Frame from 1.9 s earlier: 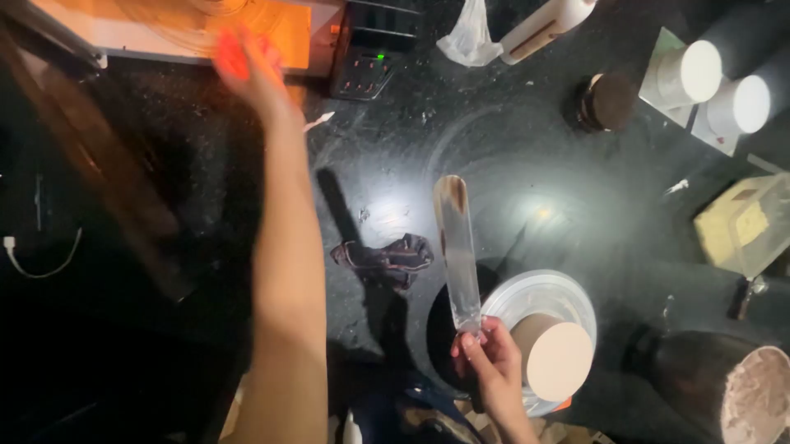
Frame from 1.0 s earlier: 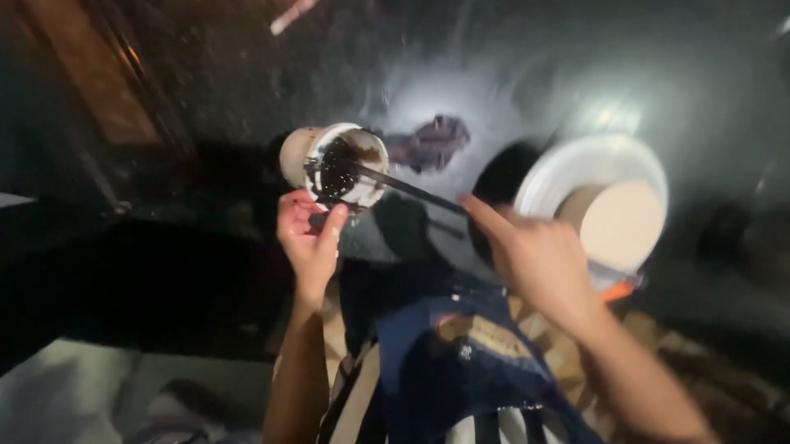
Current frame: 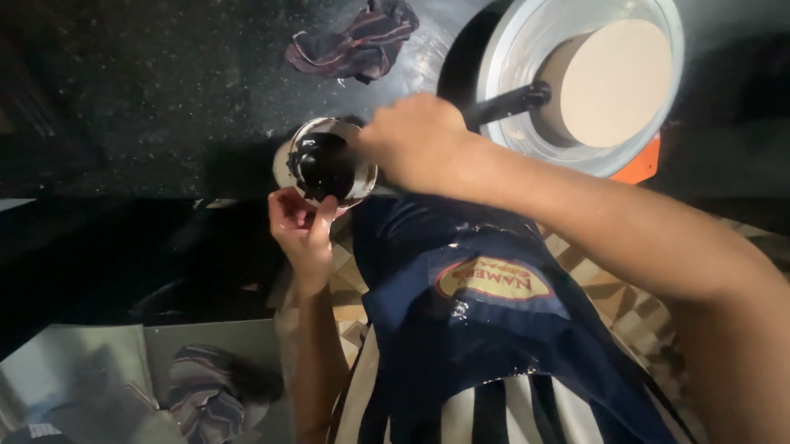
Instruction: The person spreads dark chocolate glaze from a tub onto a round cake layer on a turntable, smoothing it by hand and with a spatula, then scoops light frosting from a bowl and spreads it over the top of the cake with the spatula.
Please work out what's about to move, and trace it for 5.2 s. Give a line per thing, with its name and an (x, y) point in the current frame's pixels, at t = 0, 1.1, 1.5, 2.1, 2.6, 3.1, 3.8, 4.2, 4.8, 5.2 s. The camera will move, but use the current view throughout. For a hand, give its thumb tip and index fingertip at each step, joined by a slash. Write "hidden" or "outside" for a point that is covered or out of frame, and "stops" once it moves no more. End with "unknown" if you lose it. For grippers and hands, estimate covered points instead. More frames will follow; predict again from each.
long metal spatula with black handle: (432, 127) (440, 135) (443, 140) (451, 128) (455, 140) (461, 117) (468, 134) (466, 96) (470, 108) (469, 119)
white tub of chocolate glaze: (327, 163) (323, 168) (324, 167) (330, 161) (332, 158) (338, 155) (336, 139) (332, 127) (333, 130) (334, 134)
left hand: (332, 199)/(308, 196) (327, 199)/(306, 193) (332, 200)/(312, 198) (336, 195)/(314, 193) (333, 189)/(310, 188) (318, 170)/(301, 163) (334, 158)/(315, 154) (340, 158)/(319, 154) (338, 159)/(317, 155) (337, 160)/(316, 160)
right hand: (390, 163)/(383, 163) (409, 180)/(389, 166) (406, 156)/(406, 152) (400, 140)/(386, 124) (417, 156)/(416, 148) (405, 158)/(387, 160) (422, 138)/(423, 132) (414, 128)/(409, 117) (423, 131)/(386, 115) (422, 132)/(403, 120)

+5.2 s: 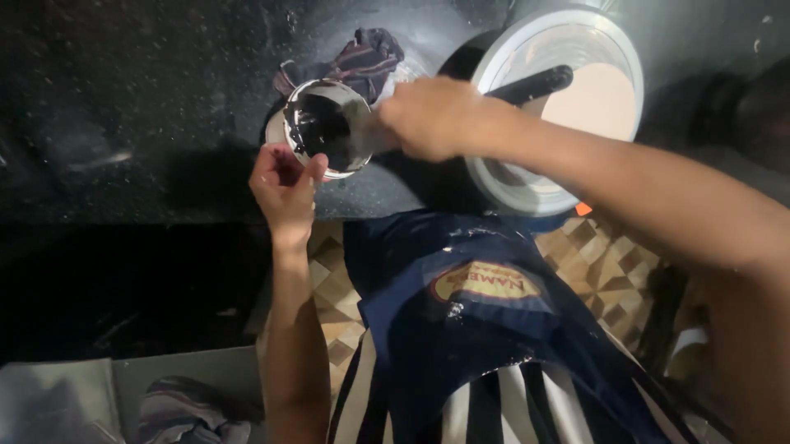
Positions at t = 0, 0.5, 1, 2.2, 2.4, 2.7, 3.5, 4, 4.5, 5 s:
long metal spatula with black handle: (451, 110) (446, 72) (469, 88) (453, 121) (452, 122) (451, 99) (446, 127) (436, 105) (433, 99) (443, 122)
white tub of chocolate glaze: (322, 128) (314, 121) (328, 133) (332, 145) (332, 141) (329, 137) (330, 143) (325, 144) stops
left hand: (324, 157)/(303, 157) (320, 157)/(297, 158) (350, 210)/(341, 196) (336, 171)/(313, 167) (335, 171)/(314, 167) (335, 175)/(312, 172) (339, 177)/(312, 174) (331, 183)/(305, 181) stops
right hand: (407, 124)/(387, 114) (403, 115)/(381, 102) (416, 121)/(385, 101) (405, 137)/(397, 127) (402, 134)/(385, 120) (404, 136)/(391, 121) (394, 139)/(387, 125) (393, 141)/(376, 125) (394, 136)/(394, 129) (395, 136)/(369, 122)

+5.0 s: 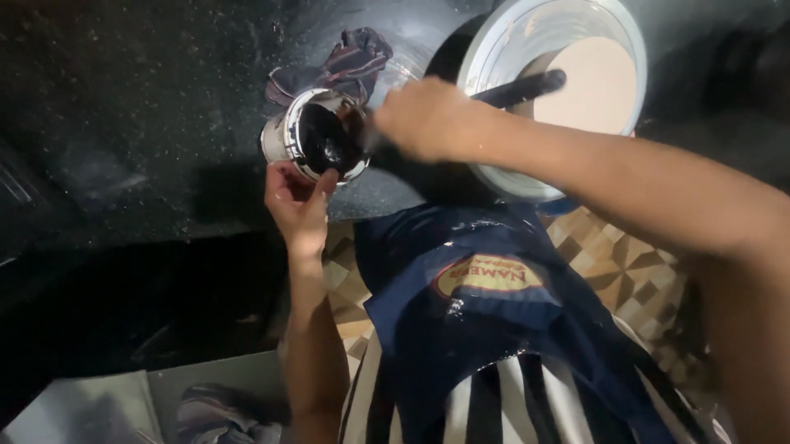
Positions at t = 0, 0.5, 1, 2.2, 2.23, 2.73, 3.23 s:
long metal spatula with black handle: (447, 111) (439, 96) (432, 89) (447, 74) (464, 66) (536, 4) (526, 75)
white tub of chocolate glaze: (317, 137) (315, 133) (307, 134) (251, 95) (250, 92) (260, 85) (324, 75)
left hand: (333, 174)/(306, 173) (328, 172)/(301, 173) (321, 172)/(294, 172) (300, 153)/(253, 143) (299, 151)/(252, 143) (300, 130)/(264, 139) (341, 140)/(294, 129)
right hand: (395, 127)/(368, 113) (395, 125)/(380, 116) (386, 123)/(377, 114) (442, 83)/(428, 55) (455, 78)/(439, 51) (628, 45)/outside (587, 78)/(544, 59)

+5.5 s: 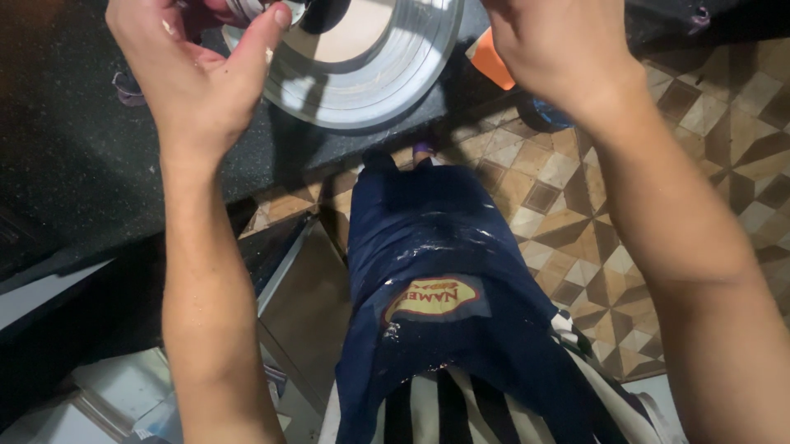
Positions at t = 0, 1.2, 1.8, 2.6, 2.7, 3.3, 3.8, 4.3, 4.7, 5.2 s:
long metal spatula with black handle: hidden (510, 38) (565, 65) (550, 98) (549, 97) (546, 97) (543, 100) (541, 101) stops
white tub of chocolate glaze: (257, 6) (176, 4) (186, 128) stops
round silver cake turntable: (346, 31) (346, 31) (346, 31) (440, 65) (439, 63) (443, 59) (442, 61) (441, 61) (439, 62) (431, 62)
round frosted cake: (331, 20) (331, 20) (331, 20) (422, 47) (420, 45) (424, 43) (426, 47) stops
left hand: (269, 16)/(242, 5) (185, 95)/(126, 82) (228, 182)/(216, 169) (356, 103)/(338, 76) (369, 117)/(356, 91) (378, 110)/(360, 86) (390, 121)/(377, 99) (384, 115)/(374, 99) (388, 127)/(375, 107) (385, 120)/(372, 96)
right hand: (497, 6)/(499, 8) (548, 81)/(535, 49) (571, 115)/(573, 73) (555, 119)/(553, 91) (552, 120)/(551, 93) (547, 124)/(548, 96) (545, 126)/(546, 102) stops

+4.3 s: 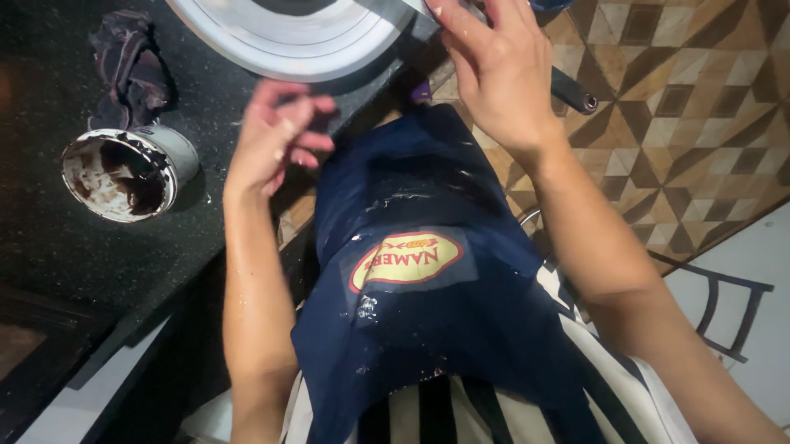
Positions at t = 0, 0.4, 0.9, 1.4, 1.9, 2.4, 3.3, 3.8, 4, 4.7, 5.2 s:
long metal spatula with black handle: (434, 7) (433, 9) (430, 11) (431, 11) (429, 13) (426, 15) (427, 18) (425, 19) (425, 22) (406, 34) (190, 171)
round silver cake turntable: (296, 12) (296, 14) (293, 17) (296, 16) (295, 19) (295, 21) (289, 22) (290, 23) outside stops
round frosted cake: (296, 4) (296, 6) (292, 9) (295, 6) (293, 9) (293, 11) (289, 13) (291, 14) outside stops
left hand: (296, 95)/(292, 80) (306, 106)/(297, 88) (301, 99)/(288, 79) (304, 105)/(288, 79) (319, 127)/(316, 102) (295, 102)/(278, 77) (312, 118)/(308, 97) (338, 139)/(342, 119) (340, 139)/(340, 114) (338, 148)/(329, 118) (210, 185)/(154, 204)
right hand: (455, 39)/(438, 7) (453, 40)/(438, 11) (450, 42)/(435, 12) (450, 43)/(435, 10) (447, 43)/(433, 12) (445, 45)/(431, 14) (444, 45)/(432, 17) (443, 46)/(431, 19) (441, 50)/(431, 23) (427, 65)/(411, 31) (233, 187)/(186, 170)

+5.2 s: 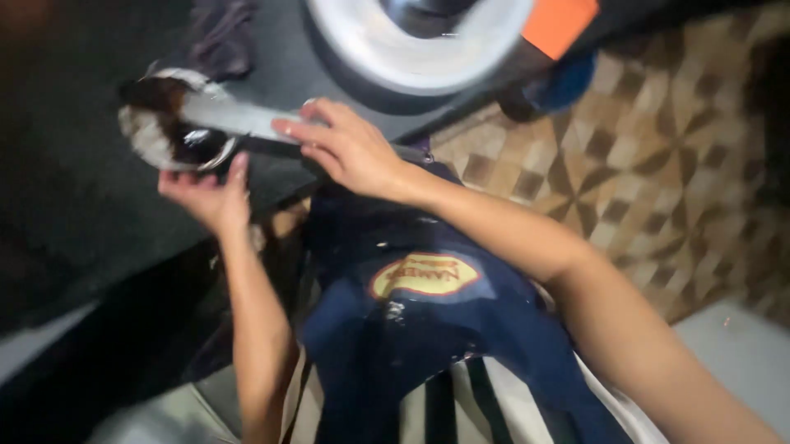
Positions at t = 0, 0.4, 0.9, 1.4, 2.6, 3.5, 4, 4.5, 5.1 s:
long metal spatula with black handle: (278, 126) (287, 151) (283, 146) (339, 81) (317, 23) hidden hidden hidden hidden
white tub of chocolate glaze: (180, 121) (155, 133) (159, 132) (139, 109) (110, 107) stops
round silver cake turntable: (420, 19) (420, 19) (420, 19) (420, 19) (420, 19) (333, 11) (334, 10) (337, 3) outside
round frosted cake: (428, 7) (428, 7) (428, 7) (428, 7) (428, 7) outside outside outside outside
dark striped cloth: (220, 37) (220, 37) (220, 37) (220, 37) (226, 122) (297, 84) stops
orange plastic scraper: (559, 21) (559, 21) (559, 21) (559, 21) (277, 127) (505, 64) hidden hidden outside
left hand: (248, 156)/(182, 162) (223, 137)/(170, 140) (232, 142)/(164, 148) (223, 146)/(156, 150) (245, 125)/(198, 119) (309, 115)/(308, 89) (254, 77)/(258, 60) (271, 82)/(271, 65) (301, 86)/(300, 80)
right hand: (312, 151)/(283, 122) (318, 170)/(281, 153) (296, 157)/(291, 138) (404, 109)/(407, 99) (300, 161)/(276, 133) (496, 74)/(495, 68) unknown

